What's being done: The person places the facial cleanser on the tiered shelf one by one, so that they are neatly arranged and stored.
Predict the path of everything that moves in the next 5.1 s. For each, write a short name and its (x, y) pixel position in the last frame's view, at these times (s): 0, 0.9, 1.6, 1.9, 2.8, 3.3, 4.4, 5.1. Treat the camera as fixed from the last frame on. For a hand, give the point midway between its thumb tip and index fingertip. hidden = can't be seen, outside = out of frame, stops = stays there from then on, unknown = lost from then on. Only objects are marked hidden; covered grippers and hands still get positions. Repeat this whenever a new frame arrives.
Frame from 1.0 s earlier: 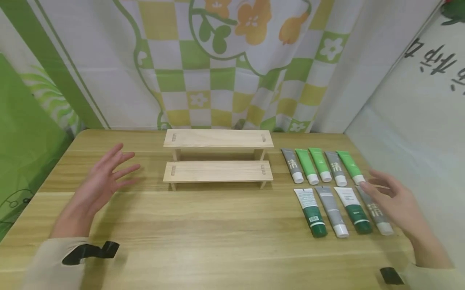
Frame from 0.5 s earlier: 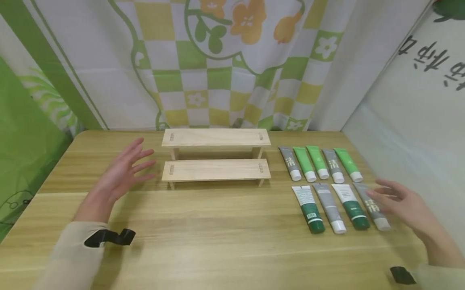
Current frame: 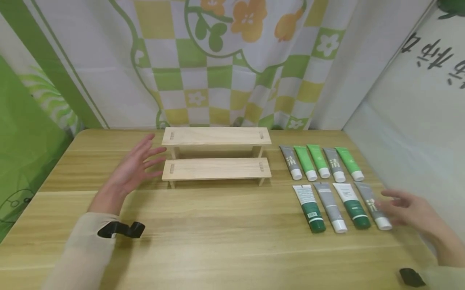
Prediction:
gray cleanser tube with yellow lettering: (373, 206) (373, 206) (373, 206) (373, 206) (380, 204) (364, 188) (292, 150) (250, 131)
left hand: (157, 137) (167, 139) stops
right hand: (381, 197) (377, 203) (376, 201) (377, 202) (384, 199) (366, 185) (294, 150) (254, 135)

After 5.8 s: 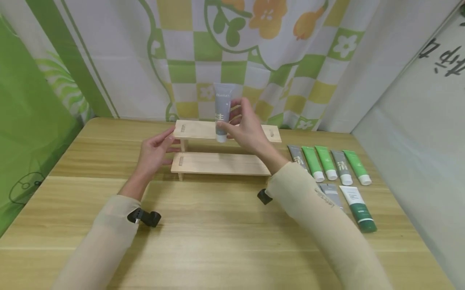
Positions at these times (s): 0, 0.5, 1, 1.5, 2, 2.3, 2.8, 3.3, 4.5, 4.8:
gray cleanser tube with yellow lettering: (222, 112) (201, 105) (193, 104) (187, 106) stops
right hand: (227, 116) (206, 109) (198, 108) (192, 108) (191, 109) (191, 110) (192, 114) (199, 120) (278, 153) (302, 166)

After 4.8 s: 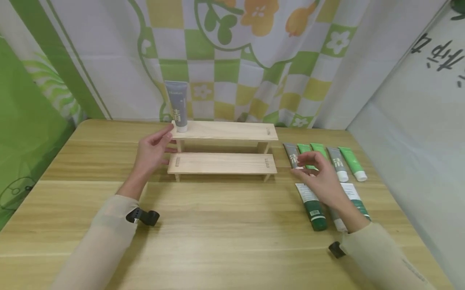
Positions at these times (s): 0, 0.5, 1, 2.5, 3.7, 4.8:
white and dark green cleanser tube: (355, 199) (355, 199) (355, 199) (351, 204) (339, 191) (283, 150)
right hand: (298, 164) (338, 177) (369, 188) (356, 196) (346, 184) (290, 143)

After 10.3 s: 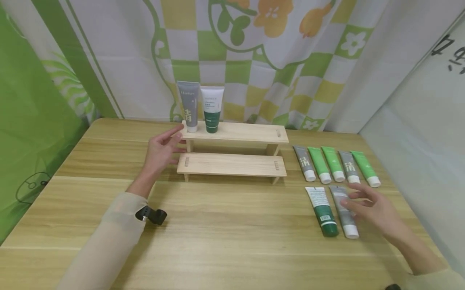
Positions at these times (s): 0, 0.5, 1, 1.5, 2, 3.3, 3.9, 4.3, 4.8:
silver-gray cleanser tube with white cap: (344, 212) (344, 212) (344, 212) (342, 212) (341, 212) (326, 191) (291, 160) (268, 139) (253, 116)
right hand: (347, 191) (349, 202) (346, 202) (344, 202) (344, 202) (328, 181) (296, 151) (275, 131) (258, 112)

